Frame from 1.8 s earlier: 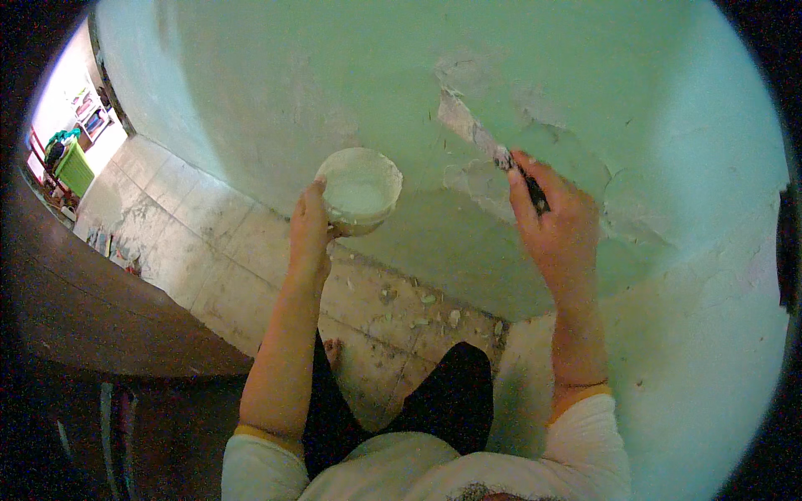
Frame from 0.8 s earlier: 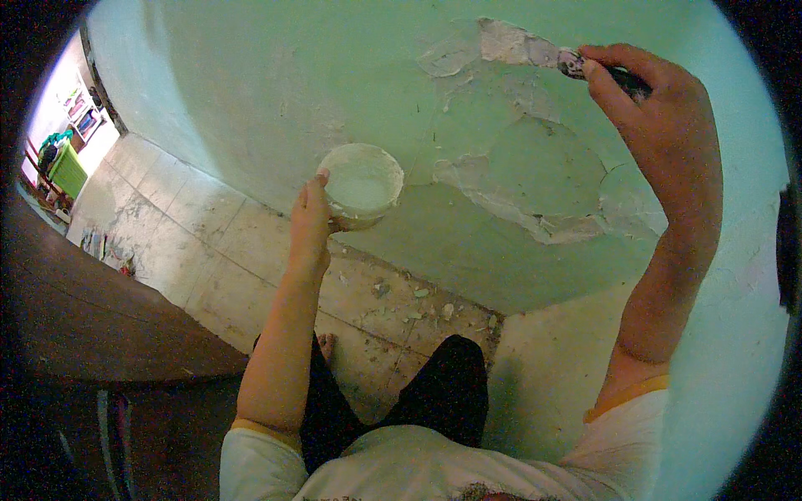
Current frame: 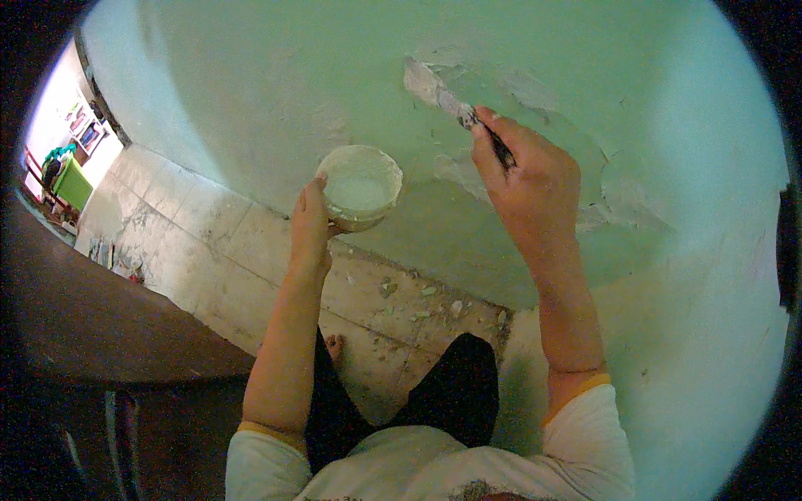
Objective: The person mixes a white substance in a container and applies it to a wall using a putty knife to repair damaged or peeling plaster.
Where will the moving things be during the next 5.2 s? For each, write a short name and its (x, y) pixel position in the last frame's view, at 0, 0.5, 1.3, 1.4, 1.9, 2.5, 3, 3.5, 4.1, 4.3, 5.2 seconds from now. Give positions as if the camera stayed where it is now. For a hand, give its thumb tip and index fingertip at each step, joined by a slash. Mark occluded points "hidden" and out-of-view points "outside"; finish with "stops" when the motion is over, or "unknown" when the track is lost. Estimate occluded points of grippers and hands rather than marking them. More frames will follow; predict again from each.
round plastic tub of white putty: (358, 188) (359, 188) (356, 189) (359, 188) (357, 188) (347, 188) (363, 192) (388, 209) (389, 204) (396, 209) (404, 220)
putty knife with black handle: (456, 109) (471, 102) (470, 133) (517, 138) (543, 146) (508, 196) (471, 207) (449, 220) (437, 231) (432, 233) (431, 236)
left hand: (319, 177)/(330, 180) (319, 177)/(326, 179) (319, 178)/(329, 182) (319, 178)/(328, 183) (318, 177)/(327, 180) (310, 177)/(316, 181) (326, 179)/(332, 182) (349, 189)/(356, 189) (352, 186)/(360, 186) (359, 186)/(366, 186) (369, 192)/(377, 199)
right hand: (493, 135)/(496, 113) (507, 132)/(508, 109) (499, 170)/(504, 152) (542, 174)/(548, 156) (558, 192)/(562, 177) (510, 234)/(511, 227) (487, 243)/(487, 233) (487, 234)/(484, 226) (480, 234)/(473, 232) (476, 235)/(469, 235) (472, 244)/(463, 238)

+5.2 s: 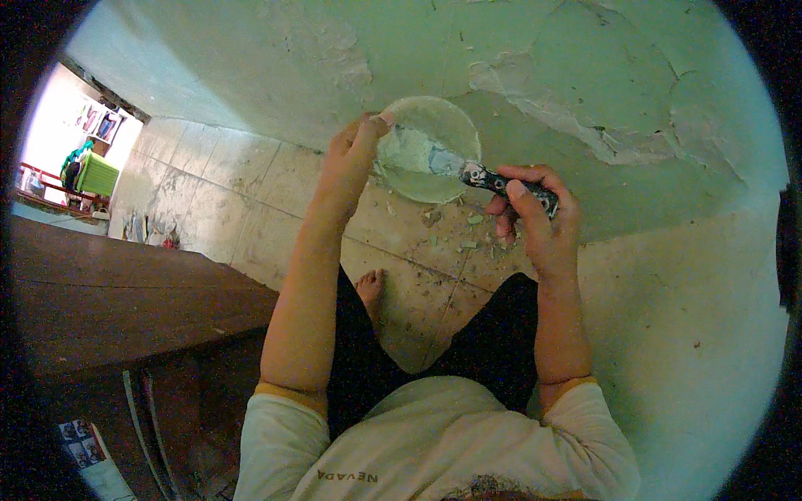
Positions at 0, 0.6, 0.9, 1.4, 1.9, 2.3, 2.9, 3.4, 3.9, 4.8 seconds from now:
round plastic tub of white putty: (427, 149) (401, 129) (381, 126) (376, 128) (378, 127) (384, 128) (378, 130) (378, 127) (377, 125) (368, 122)
putty knife with black handle: (459, 169) (497, 168) (512, 152) (517, 111) (529, 129) (514, 108) (513, 109) (499, 96) (502, 101) (489, 131)
left hand: (377, 119)/(393, 126) (353, 108)/(366, 114) (331, 108)/(347, 111) (323, 110)/(343, 113) (323, 110)/(344, 114) (329, 109)/(348, 113) (323, 113)/(341, 112) (322, 111)/(339, 111) (324, 107)/(343, 111) (311, 108)/(333, 109)
right hand: (512, 181)/(502, 172) (548, 213)/(537, 201) (534, 201)/(538, 192) (536, 156)/(527, 156) (542, 174)/(532, 179) (530, 147)/(519, 154) (523, 142)/(512, 148) (512, 135)/(501, 143) (514, 142)/(503, 151) (482, 174)/(481, 175)

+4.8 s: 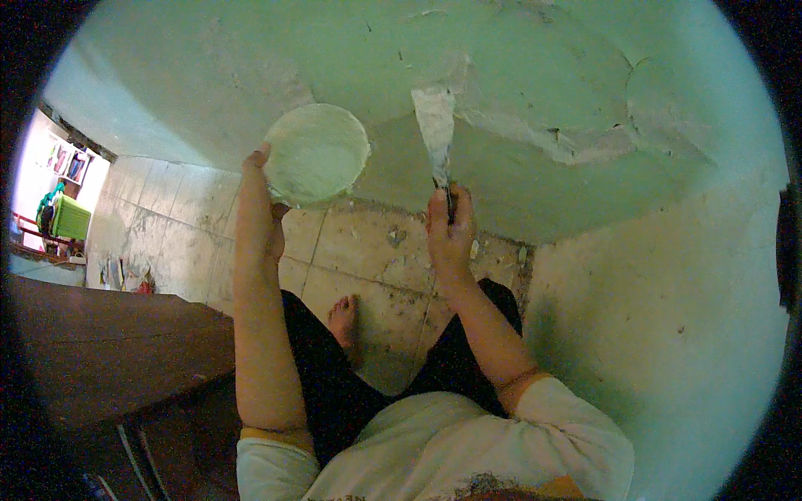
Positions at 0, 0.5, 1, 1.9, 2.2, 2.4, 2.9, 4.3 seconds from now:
round plastic tub of white putty: (316, 154) (318, 157) (326, 158) (326, 162) (327, 156) (332, 158) (326, 159) (292, 142)
putty knife with black handle: (439, 148) (441, 150) (453, 128) (460, 113) (465, 153) (453, 114) (436, 126) (436, 140)
left hand: (259, 147)/(281, 144) (259, 149)/(283, 146) (269, 147)/(289, 146) (268, 151)/(284, 150) (271, 146)/(289, 145) (274, 147)/(291, 144) (268, 150)/(288, 148) (235, 145)/(254, 140)
right hand: (435, 192)/(435, 192) (446, 194)/(447, 196) (459, 169)/(454, 176) (462, 159)/(459, 168) (467, 190)/(461, 198) (458, 163)/(456, 172) (451, 172)/(452, 179) (456, 175)/(463, 176)

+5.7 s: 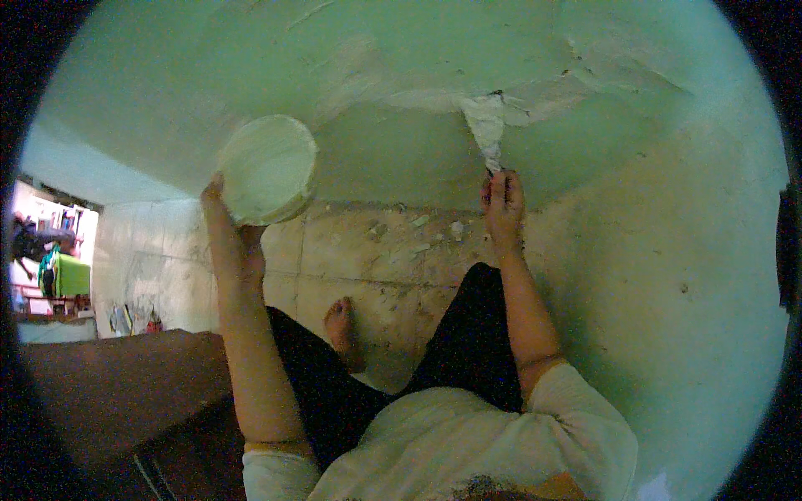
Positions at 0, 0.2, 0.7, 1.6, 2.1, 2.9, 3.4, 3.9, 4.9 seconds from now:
round plastic tub of white putty: (267, 170) (316, 155) (343, 157) (370, 170) (362, 161) (330, 154) (322, 164) (326, 169) (426, 184)
putty knife with black handle: (489, 142) (490, 165) (384, 165) (389, 175) (416, 163) (497, 136) (495, 125) (488, 127) (524, 150)
left hand: (214, 178)/(235, 168) (263, 153)/(279, 149) (297, 146)/(310, 146) (334, 154)/(340, 153) (321, 150)/(332, 154) (292, 141)/(301, 142) (281, 151)/(292, 149) (283, 159)/(297, 154) (393, 161)/(404, 165)
right hand: (496, 177)/(489, 183) (494, 198)/(497, 198) (418, 163)/(420, 157) (422, 168)/(421, 174) (444, 188)/(446, 172) (505, 162)/(499, 162) (501, 143)/(491, 147) (500, 147)/(490, 153) (536, 174)/(532, 180)

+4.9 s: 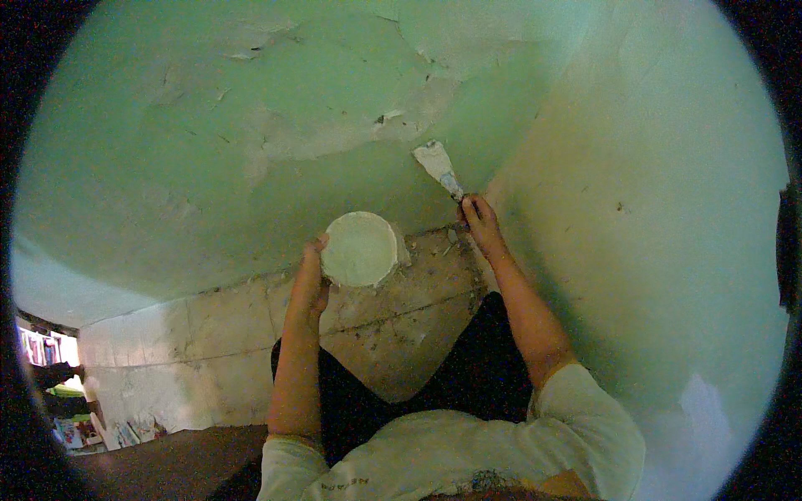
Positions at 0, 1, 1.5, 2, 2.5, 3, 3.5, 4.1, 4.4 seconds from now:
round plastic tub of white putty: (361, 249) (379, 264) (371, 271) (367, 272) (374, 272) (374, 275) (369, 278) (367, 288) (370, 286)
putty knife with black handle: (447, 180) (444, 158) (457, 146) (434, 160) (437, 156) (456, 146) (479, 117) (460, 111) (485, 146)
left hand: (321, 238)/(335, 238) (355, 236)/(365, 239) (339, 242)/(358, 245) (341, 247)/(358, 253) (348, 247)/(363, 254) (349, 252)/(362, 258) (343, 255)/(355, 263) (347, 263)/(359, 269) (347, 261)/(359, 268)
right hand: (467, 199)/(466, 206) (461, 184)/(452, 194) (469, 173)/(463, 186) (450, 187)/(446, 202) (453, 184)/(453, 200) (469, 171)/(470, 188) (487, 164)/(495, 134) (472, 150)/(474, 121) (493, 180)/(502, 155)

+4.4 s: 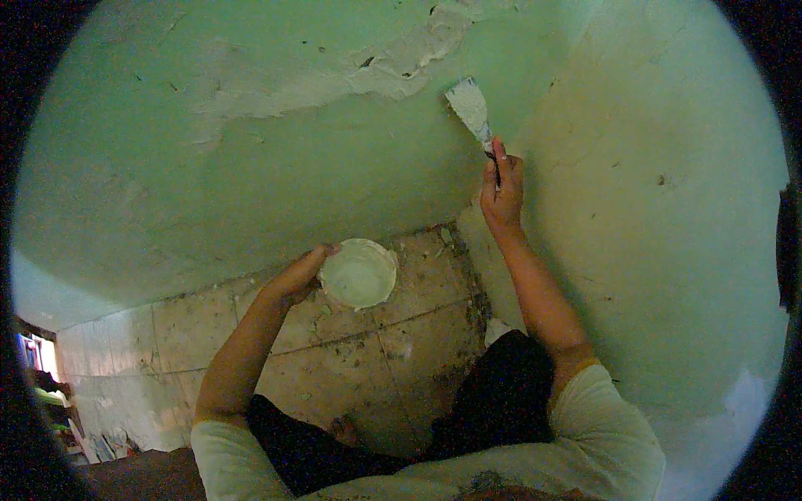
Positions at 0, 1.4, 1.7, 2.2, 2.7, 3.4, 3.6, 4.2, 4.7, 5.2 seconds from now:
round plastic tub of white putty: (358, 273) (362, 267) (363, 267) (362, 242) (366, 236) (373, 238) (371, 237) (373, 244) (373, 243) (365, 237)
putty knife with black handle: (480, 128) (427, 151) (430, 133) (425, 157) (408, 228) (407, 231) (399, 240) (389, 244) (390, 235) (400, 231)
left hand: (335, 247)/(346, 256) (337, 244)/(346, 251) (336, 243)/(347, 248) (331, 225)/(346, 228) (337, 221)/(346, 217) (347, 223)/(349, 218) (343, 220)/(350, 217) (348, 225)/(352, 220) (349, 226)/(355, 224) (334, 221)/(350, 220)
right hand: (488, 162)/(497, 136) (442, 176)/(433, 188) (438, 160)/(429, 171) (447, 181)/(442, 191) (429, 222)/(434, 216) (422, 224)/(427, 218) (416, 231)/(419, 227) (405, 239)/(403, 233) (410, 223)/(416, 226) (425, 225)/(427, 223)

